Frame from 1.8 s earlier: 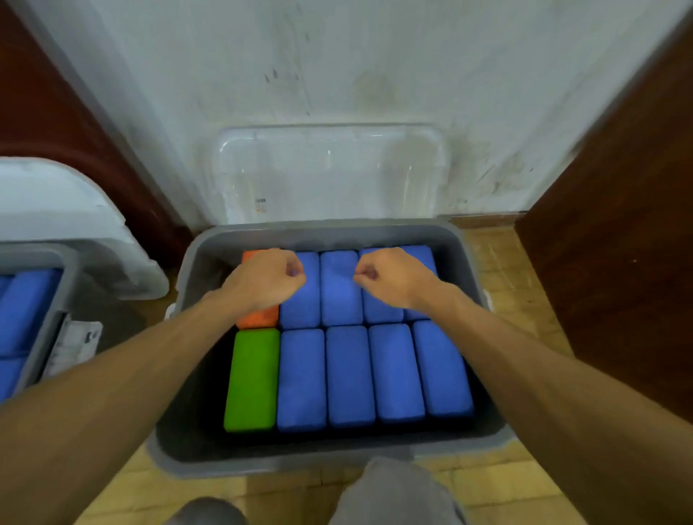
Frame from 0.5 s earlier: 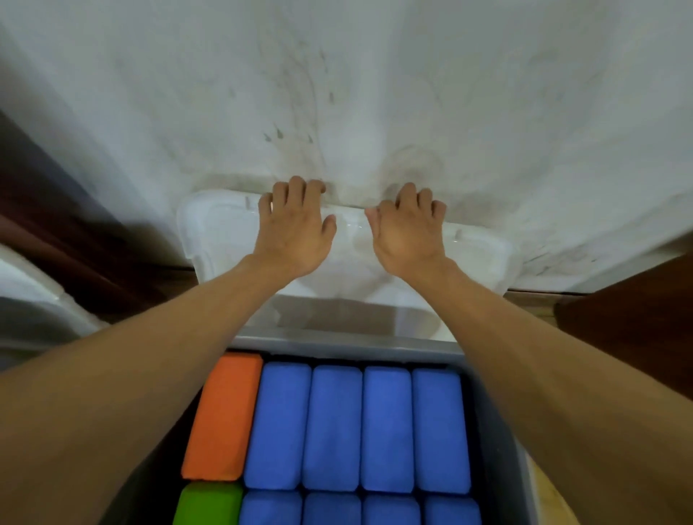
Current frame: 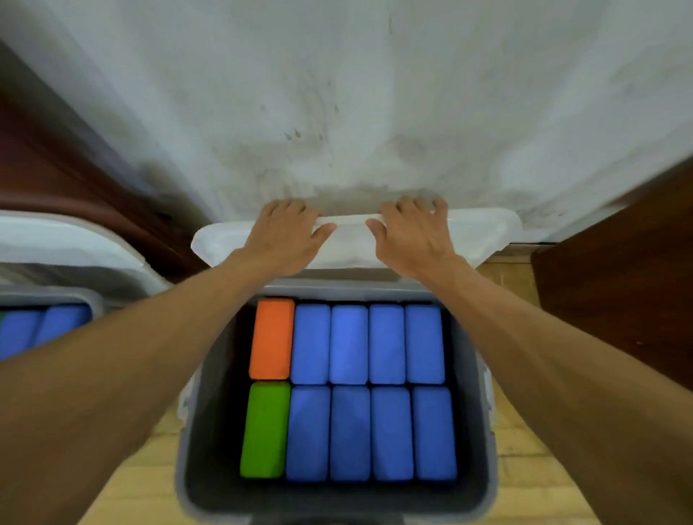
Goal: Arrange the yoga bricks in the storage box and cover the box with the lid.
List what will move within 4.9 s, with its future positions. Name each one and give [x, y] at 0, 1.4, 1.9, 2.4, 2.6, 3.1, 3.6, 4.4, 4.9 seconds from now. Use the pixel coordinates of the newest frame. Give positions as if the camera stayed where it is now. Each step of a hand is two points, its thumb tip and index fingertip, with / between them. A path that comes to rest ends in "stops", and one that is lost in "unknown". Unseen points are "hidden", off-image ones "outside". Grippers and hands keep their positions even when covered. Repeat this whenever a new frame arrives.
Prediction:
white plastic box lid: [353, 249] [346, 418] [334, 406] stops
left hand: [329, 222]/[315, 217] outside/[311, 522] outside/[307, 504] [184, 486]/[181, 473] [202, 443]/[180, 413] [196, 430]/[179, 399] [218, 449]/[202, 408] [378, 506]/[392, 438] [379, 502]/[391, 438]
right hand: [374, 221]/[392, 221] outside/[374, 524] outside/[369, 521] [249, 505]/[249, 472] [232, 492]/[235, 434] [229, 490]/[234, 428] [258, 485]/[254, 439] [464, 411]/[511, 401] [485, 424]/[498, 413]

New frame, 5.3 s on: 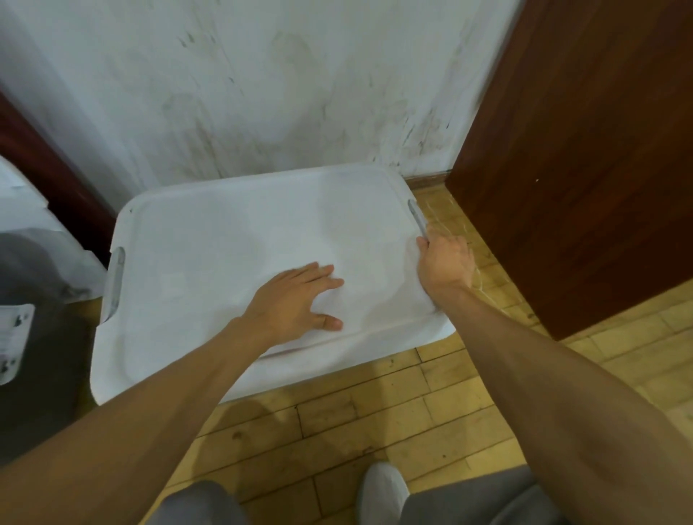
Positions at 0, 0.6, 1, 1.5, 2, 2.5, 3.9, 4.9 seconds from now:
white plastic box lid: [38, 238] [38, 238] [38, 238] [38, 238] [38, 238] [38, 238] outside outside
left hand: [343, 321]/[343, 274] [269, 261]/[272, 255] unknown
right hand: [425, 235]/[429, 229] [323, 251]/[323, 249] unknown

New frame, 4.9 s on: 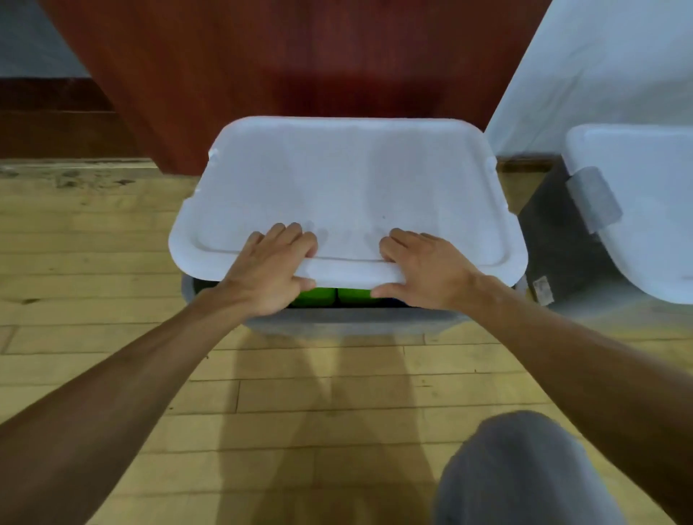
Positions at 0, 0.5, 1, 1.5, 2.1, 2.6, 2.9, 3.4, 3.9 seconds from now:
white plastic box lid: [349, 195] [348, 229] [346, 236] stops
left hand: [317, 277]/[313, 257] [321, 299]/[320, 301] [268, 279]/[272, 285] [212, 242]/[181, 232] [200, 240]/[199, 227] [345, 260]/[343, 234] [432, 274]/[433, 231] stops
right hand: [372, 291]/[389, 257] [374, 316]/[392, 301] [324, 269]/[333, 265] [262, 263]/[270, 236] [262, 265]/[268, 239] [399, 239]/[398, 238] [470, 229]/[493, 223] [484, 223]/[514, 221] [500, 224]/[500, 226]

